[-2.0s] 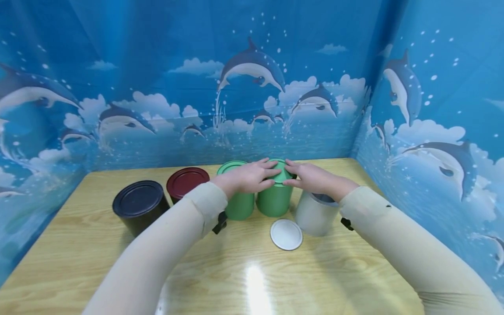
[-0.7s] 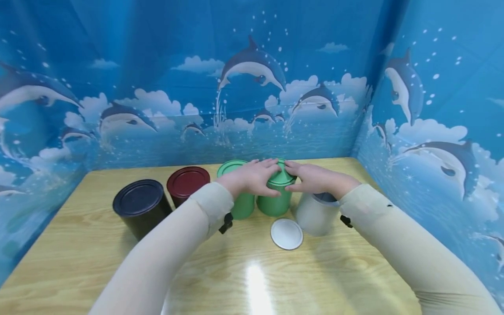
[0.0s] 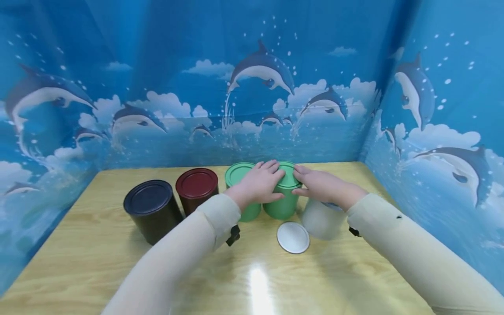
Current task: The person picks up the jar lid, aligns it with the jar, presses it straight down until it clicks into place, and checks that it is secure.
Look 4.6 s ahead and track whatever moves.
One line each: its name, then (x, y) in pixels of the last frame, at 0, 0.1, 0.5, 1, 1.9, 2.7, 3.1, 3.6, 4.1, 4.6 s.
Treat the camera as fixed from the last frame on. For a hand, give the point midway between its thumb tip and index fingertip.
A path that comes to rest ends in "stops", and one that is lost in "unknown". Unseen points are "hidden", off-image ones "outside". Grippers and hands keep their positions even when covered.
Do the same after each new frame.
left hand: (284, 184) (285, 184) (283, 184) (281, 185) (284, 196) (278, 189) (277, 188) (292, 185) (290, 185) (286, 184)
right hand: (291, 181) (292, 182) (293, 182) (292, 181) (296, 193) (296, 189) (296, 190) (295, 184) stops

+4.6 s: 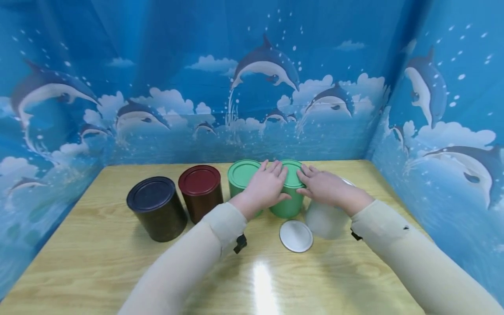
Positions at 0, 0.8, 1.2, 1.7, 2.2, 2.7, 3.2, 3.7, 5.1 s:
white round jar lid: (296, 235) (296, 235) (296, 235) (296, 235) (296, 235) (296, 235) (296, 235) (296, 235) (285, 239)
left hand: (289, 183) (292, 193) (281, 183) (279, 188) (278, 202) (279, 223) (282, 240) (286, 250) (284, 243)
right hand: (297, 181) (296, 181) (296, 182) (297, 182) (298, 193) (295, 215) (294, 237) (294, 243) (288, 243)

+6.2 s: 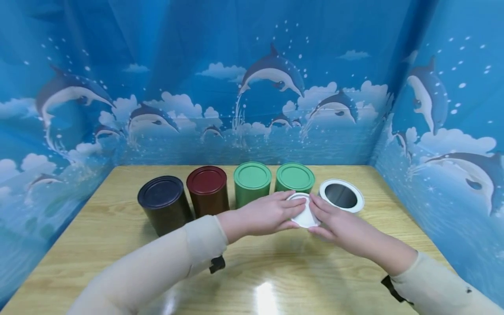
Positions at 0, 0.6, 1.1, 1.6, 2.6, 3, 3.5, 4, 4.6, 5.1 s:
white round jar lid: (304, 210) (323, 202) (336, 198) (339, 194) stops
left hand: (302, 217) (321, 208) (335, 204) (342, 201) (344, 200) (344, 199) (343, 199) (344, 199) (343, 204) (335, 203)
right hand: (308, 216) (326, 208) (339, 205) (344, 200) (346, 200) unknown

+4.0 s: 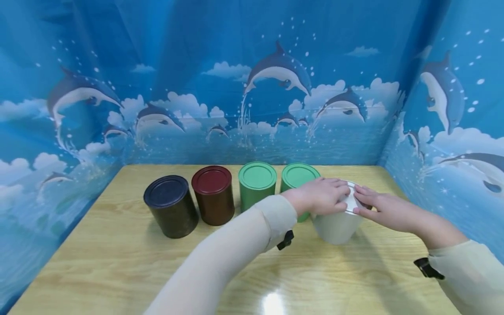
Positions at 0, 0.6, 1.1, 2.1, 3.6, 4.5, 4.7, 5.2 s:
left hand: (351, 201) (351, 206) (342, 204) (338, 205) (339, 217) (337, 213) (344, 212) (355, 214)
right hand: (351, 202) (350, 206) (352, 207) (356, 208) (353, 222) (353, 221) (355, 217) (352, 216)

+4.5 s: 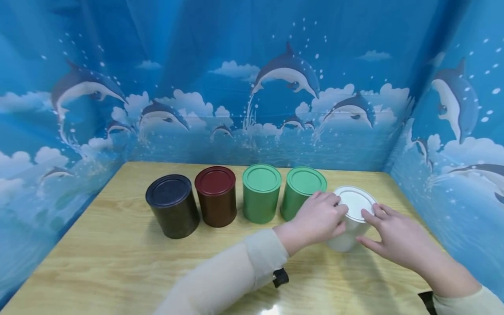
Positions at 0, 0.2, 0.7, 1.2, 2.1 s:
left hand: (343, 219) (351, 219) (362, 221) (358, 217) (352, 211)
right hand: (360, 228) (362, 225) (358, 223) (357, 223) (349, 223)

